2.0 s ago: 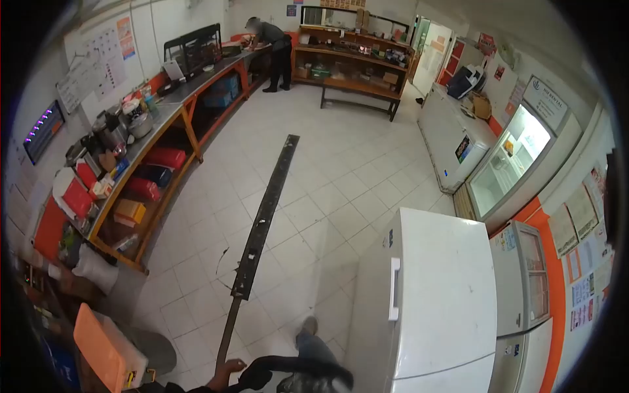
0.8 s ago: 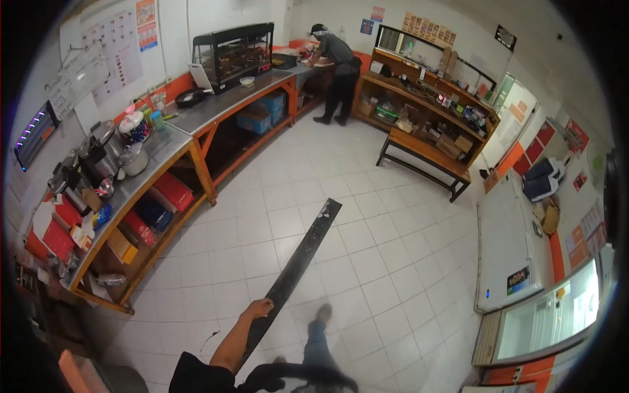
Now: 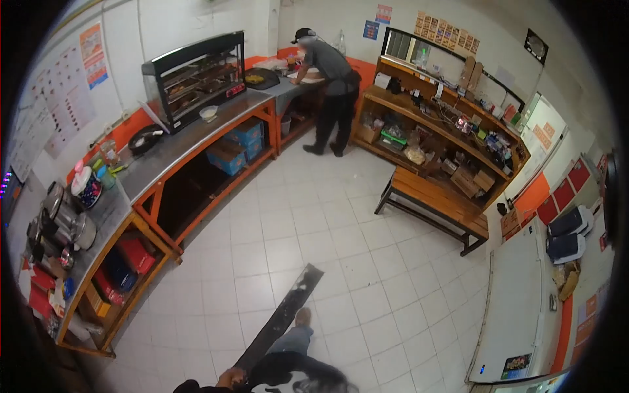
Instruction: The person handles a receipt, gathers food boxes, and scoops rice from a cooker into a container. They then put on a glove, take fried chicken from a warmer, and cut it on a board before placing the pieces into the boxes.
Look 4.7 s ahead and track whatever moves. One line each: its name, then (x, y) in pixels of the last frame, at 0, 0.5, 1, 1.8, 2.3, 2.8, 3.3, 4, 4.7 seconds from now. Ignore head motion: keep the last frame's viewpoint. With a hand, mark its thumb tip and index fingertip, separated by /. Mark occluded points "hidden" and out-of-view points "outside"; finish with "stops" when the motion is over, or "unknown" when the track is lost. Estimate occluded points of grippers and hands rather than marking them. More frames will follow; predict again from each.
left hand: (246, 367)/(243, 369) (306, 205)/(304, 204) (330, 233)/(322, 239) (365, 127)/(363, 129) (378, 136)/(374, 144) (379, 116)/(376, 125) (390, 126)/(388, 130) (394, 127)/(392, 132) (394, 114)/(396, 119)
right hand: (357, 330)/(355, 332) (378, 292)/(376, 298) (416, 220)/(413, 220) (408, 177)/(406, 180) (419, 134)/(418, 135) (420, 108)/(419, 108) (418, 106)/(417, 107) (423, 108)/(424, 108) (407, 102)/(406, 104)

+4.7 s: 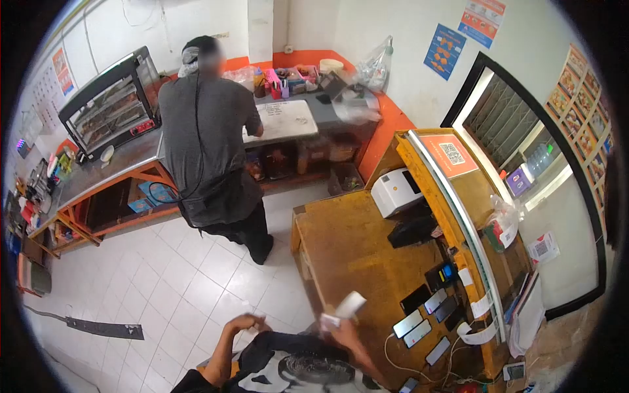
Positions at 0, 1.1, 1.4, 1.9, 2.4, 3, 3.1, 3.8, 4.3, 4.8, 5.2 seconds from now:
long white receipt: (346, 307) (325, 300) (335, 303) (342, 311) (344, 311) (294, 340) (299, 341) (297, 336) (304, 343) (321, 338) (330, 340)
left hand: (265, 320)/(266, 326) (280, 308)/(280, 307) (285, 308)/(282, 311) (285, 309)/(283, 315) (284, 309)/(282, 315) (289, 324)/(288, 321) (290, 322)/(288, 320) (294, 318)/(292, 317) (300, 317)/(298, 316) (303, 317)/(298, 321) (311, 324)/(307, 322)
right hand: (328, 321)/(330, 316) (383, 276)/(378, 273) (393, 283)/(390, 278) (403, 288)/(401, 279) (402, 288)/(400, 281) (295, 331)/(296, 326) (298, 328)/(298, 325) (299, 324)/(300, 320) (307, 320)/(304, 318) (323, 325)/(322, 327) (332, 326)/(334, 325)

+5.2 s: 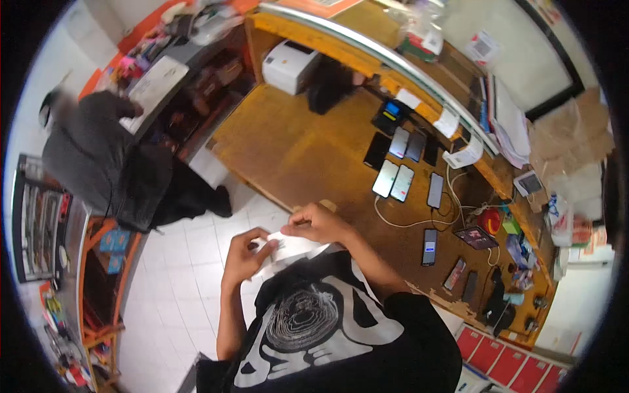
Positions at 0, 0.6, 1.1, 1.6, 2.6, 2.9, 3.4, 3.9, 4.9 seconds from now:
long white receipt: (298, 248) (354, 112) (387, 82) (372, 72) hidden hidden hidden hidden hidden
short white receipt slip: hidden (287, 237) (263, 253) (260, 264) (227, 315) (202, 313) (145, 329) (98, 324) (40, 295)
left hand: (272, 242)/(267, 243) (291, 215)/(286, 209) (257, 236)/(257, 235) (253, 251)/(251, 251) (218, 310)/(220, 309) (194, 310)/(192, 306) (133, 328)/(132, 325) (104, 326)/(105, 324) (44, 299)/(44, 296)
right hand: (290, 230)/(295, 228) (384, 85)/(384, 83) (394, 74)/(397, 67) (374, 71)/(387, 56) (342, 66)/(363, 55) (211, 246)/(213, 241) (139, 319)/(144, 319) (89, 322)/(89, 320) (34, 289)/(35, 289)

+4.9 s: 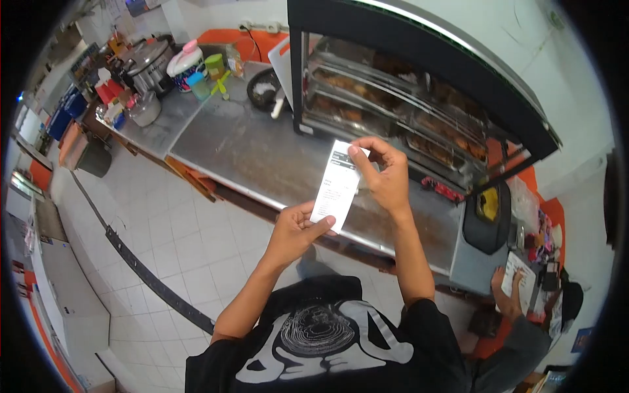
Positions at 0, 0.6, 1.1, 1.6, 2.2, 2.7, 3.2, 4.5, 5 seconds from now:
short white receipt slip: (337, 187) (334, 39) (333, 24) (335, 20) (339, 21) (337, 21) (334, 22) (331, 10) (331, 10)
left hand: (334, 218)/(338, 207) (336, 63)/(339, 60) (333, 44)/(339, 43) (332, 41)/(339, 41) (336, 40)/(342, 40) (335, 38)/(341, 37) (337, 42)/(342, 41) (116, 137)/(121, 125) unknown
right hand: (353, 150)/(352, 150) (344, 13)/(346, 10) (344, 4)/outside (355, 7)/outside (359, 12)/(354, 1) (352, 15)/outside (344, 15)/outside (346, 4)/outside unknown

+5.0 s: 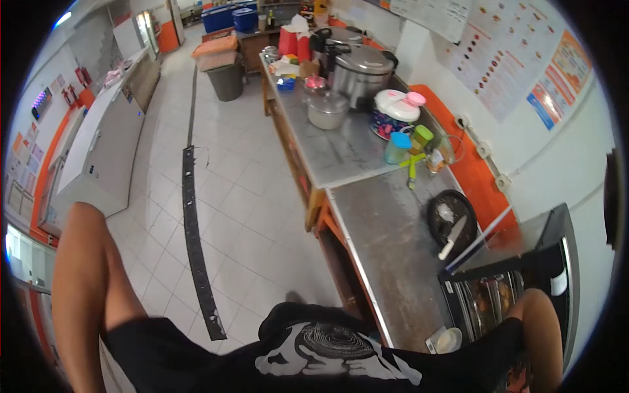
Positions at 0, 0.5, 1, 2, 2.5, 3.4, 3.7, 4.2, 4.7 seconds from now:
large blue food box: hidden hidden hidden hidden hidden (334, 34) (334, 34) (338, 45) (329, 13)

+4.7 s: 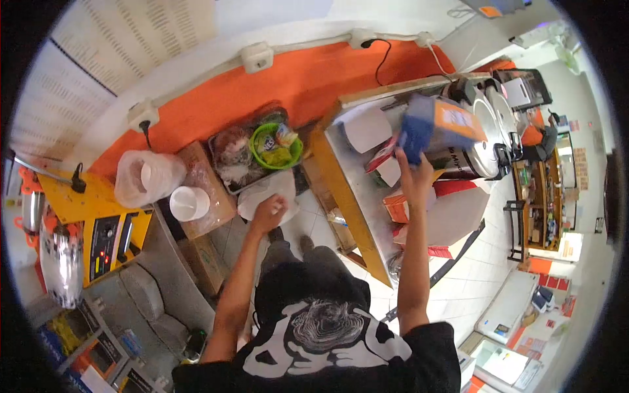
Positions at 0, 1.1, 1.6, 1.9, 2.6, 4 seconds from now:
large blue food box: (438, 126) (307, 160) (439, 194) (491, 269) (525, 252) (545, 180)
small blue food box: (368, 130) (379, 349) (457, 328) (489, 323) (512, 274) (541, 183)
left hand: (288, 206)/(284, 202) (292, 189)/(283, 180) (394, 220)/(386, 201) (492, 260)/(488, 250) (518, 260)/(517, 264) (544, 185)/(541, 177)
right hand: (400, 153)/(403, 153) (375, 345)/(374, 346) (455, 330)/(456, 330) (488, 328)/(489, 326) (516, 276)/(517, 276) (544, 187)/(545, 184)

